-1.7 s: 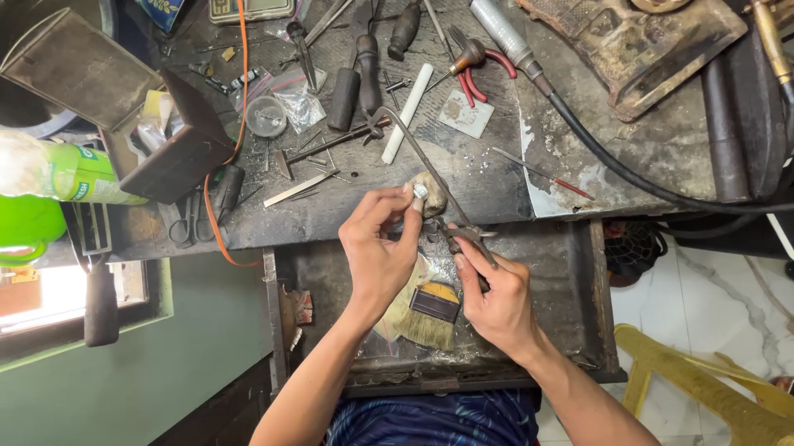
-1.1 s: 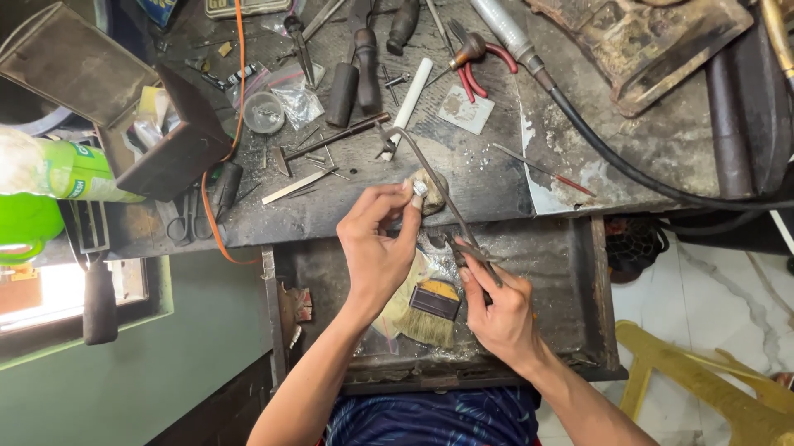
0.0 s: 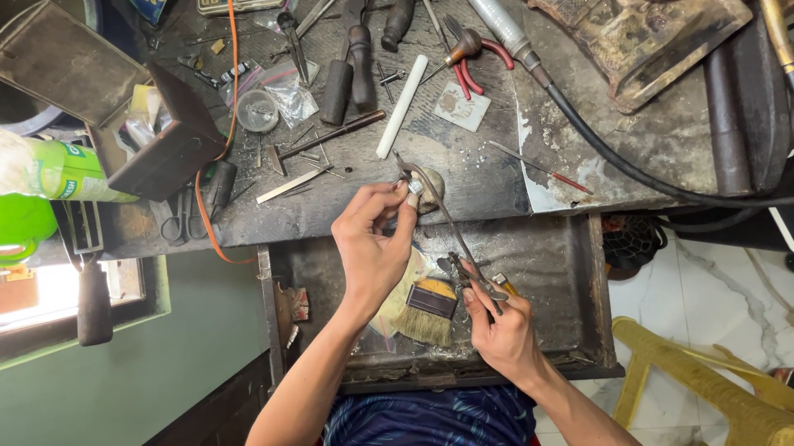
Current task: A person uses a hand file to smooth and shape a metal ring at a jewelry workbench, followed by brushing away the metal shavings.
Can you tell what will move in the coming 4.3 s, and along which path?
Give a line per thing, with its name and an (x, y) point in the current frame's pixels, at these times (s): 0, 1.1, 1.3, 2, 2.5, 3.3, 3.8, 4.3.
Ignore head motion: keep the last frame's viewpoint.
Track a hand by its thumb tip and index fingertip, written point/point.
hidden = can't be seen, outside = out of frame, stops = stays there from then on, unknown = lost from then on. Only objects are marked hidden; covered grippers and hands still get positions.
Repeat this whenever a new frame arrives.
jeweler's saw: (459, 242) (465, 230) (465, 235) (444, 189) (441, 189) (451, 225) (457, 242) (489, 152)
right hand: (466, 297)/(466, 268) (465, 293)/(465, 264) (469, 297)/(469, 268) (465, 258)/(453, 238) (462, 253)/(447, 233) (462, 287)/(463, 256) (470, 301)/(473, 276) (446, 231)/(457, 215)

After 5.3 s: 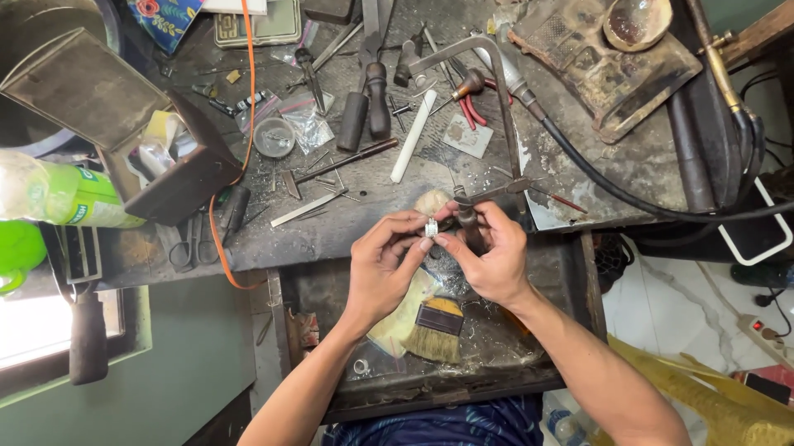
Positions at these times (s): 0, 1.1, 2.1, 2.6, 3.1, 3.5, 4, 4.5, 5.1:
silver ring: (431, 228) (442, 238) (437, 238) (436, 237) (436, 237) (431, 234) (396, 204) (433, 175) (436, 188)
jeweler's saw: (481, 149) (491, 148) (488, 150) (487, 149) (485, 149) (506, 153) (511, 306) (460, 316) (462, 308)
graver with long dark handle: (406, 62) (406, 62) (406, 62) (406, 62) (406, 62) (406, 62) (406, 62) (406, 62) (441, 130)
left hand: (428, 240)/(424, 222) (439, 247)/(438, 233) (432, 246)/(430, 230) (432, 246)/(430, 230) (431, 247)/(429, 230) (427, 244)/(423, 225) (399, 218)/(378, 184) (437, 188)/(434, 163) (438, 201)/(426, 191)
right hand: (438, 233)/(448, 211) (443, 237)/(455, 215) (444, 246)/(454, 219) (444, 245)/(454, 220) (444, 245)/(454, 220) (497, 219)/(475, 213) (555, 301)/(544, 281) (486, 299)/(487, 282) (393, 63)/(398, 46)

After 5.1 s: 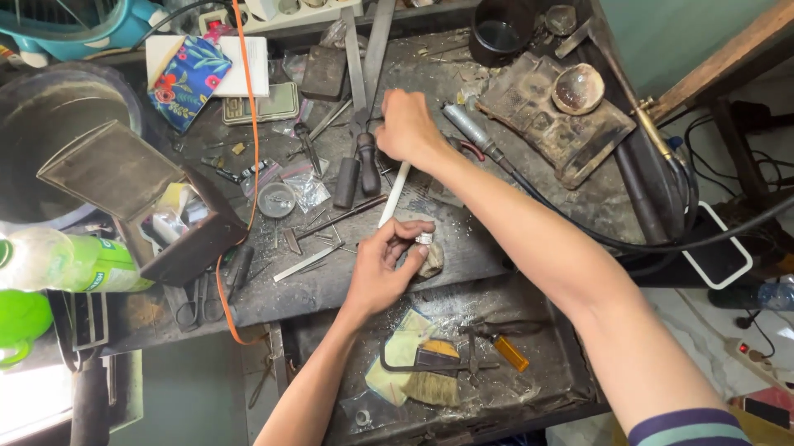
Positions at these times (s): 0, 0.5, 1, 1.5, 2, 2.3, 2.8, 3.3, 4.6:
graver with long dark handle: (428, 193) (462, 249) (466, 254) (465, 253) (466, 254) (465, 254) (461, 255) (462, 256) (501, 184)
left hand: (427, 250)/(416, 241) (427, 244)/(432, 230) stops
right hand: (379, 133)/(383, 119) (463, 251)/(441, 250) (449, 255)/(435, 241) (448, 249)/(433, 241) (447, 249)/(432, 242) (446, 248)/(433, 243) (444, 248)/(434, 244) (446, 250)/(434, 245) (481, 200)/(471, 182)

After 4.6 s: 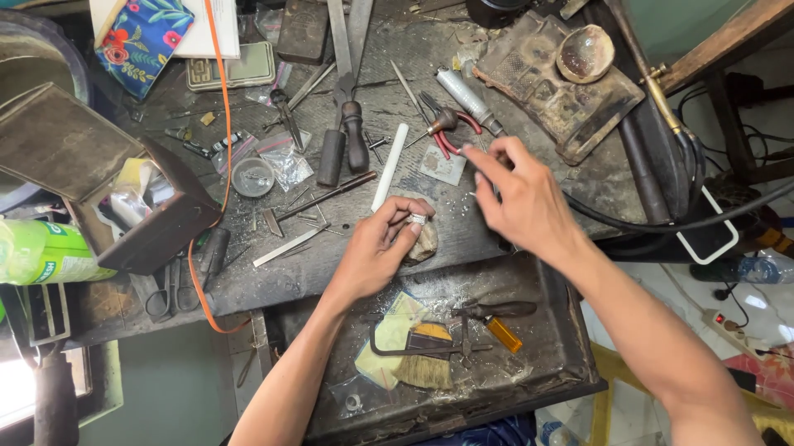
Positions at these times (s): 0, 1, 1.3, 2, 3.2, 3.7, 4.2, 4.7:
graver with round wooden handle: (443, 121) (460, 203) (466, 232) (460, 231) (448, 230) (447, 229) hidden hidden
right hand: (479, 177)/(469, 158) (435, 157)/(434, 154) (449, 227)/(433, 225) (441, 227)/(427, 231) (436, 225)/(430, 239) (436, 223)/(441, 245) (447, 178)/(438, 185) (454, 112)/(449, 99)

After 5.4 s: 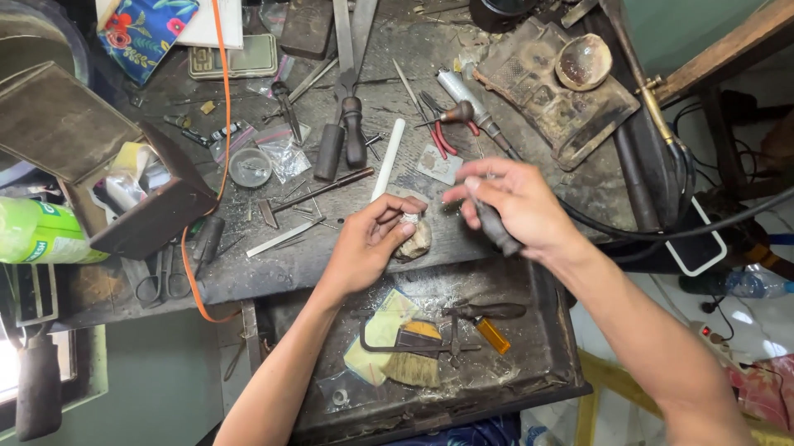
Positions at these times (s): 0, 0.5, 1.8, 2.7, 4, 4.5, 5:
silver ring: (409, 218) (408, 218) (410, 220) (423, 191) (446, 212) stops
graver with long dark handle: (493, 225) (481, 287) (462, 242) (474, 209) (498, 225) stops
left hand: (412, 229)/(418, 211) (408, 223)/(418, 211) (406, 219)/(419, 210) (409, 176)/(409, 156) (439, 225)/(439, 191) (439, 227)/(440, 193) (438, 228)/(443, 195)
right hand: (473, 184)/(460, 178) (450, 242)/(449, 251) (444, 244)/(438, 232) (425, 198)/(430, 171) (449, 232)/(462, 202) (447, 236)/(462, 207) (444, 235)/(463, 210)

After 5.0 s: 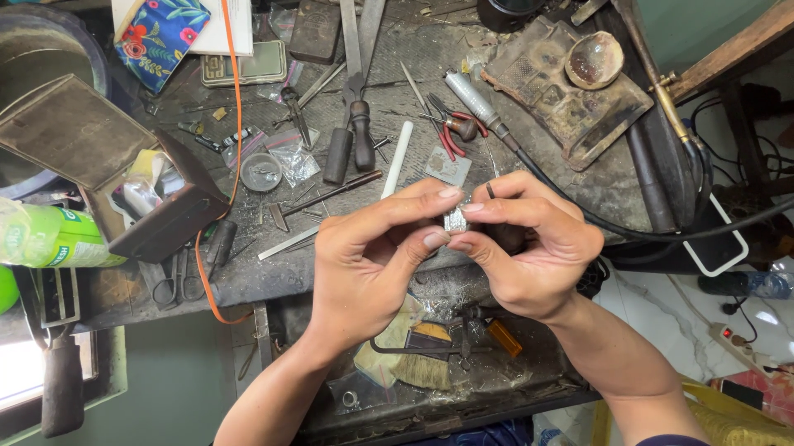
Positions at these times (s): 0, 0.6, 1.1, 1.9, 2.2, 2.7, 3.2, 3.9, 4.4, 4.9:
silver ring: (455, 221) (453, 221) (416, 194) (423, 221) stops
graver with long dark handle: (506, 233) (502, 234) (465, 203) (462, 236) (461, 237) (459, 237) (459, 236) (453, 226) stops
left hand: (446, 232)/(450, 199) (445, 232)/(448, 200) (422, 202)/(415, 182) (416, 221)/(424, 210) (414, 223)/(424, 214) stops
right hand: (452, 238)/(471, 213) (449, 238)/(468, 213) (429, 193)/(422, 185) (446, 232)/(432, 226) (447, 233)/(432, 231) (443, 231)/(428, 230) (444, 230)/(427, 229) (441, 227)/(446, 241) (438, 228)/(455, 241) (442, 238)/(452, 249)

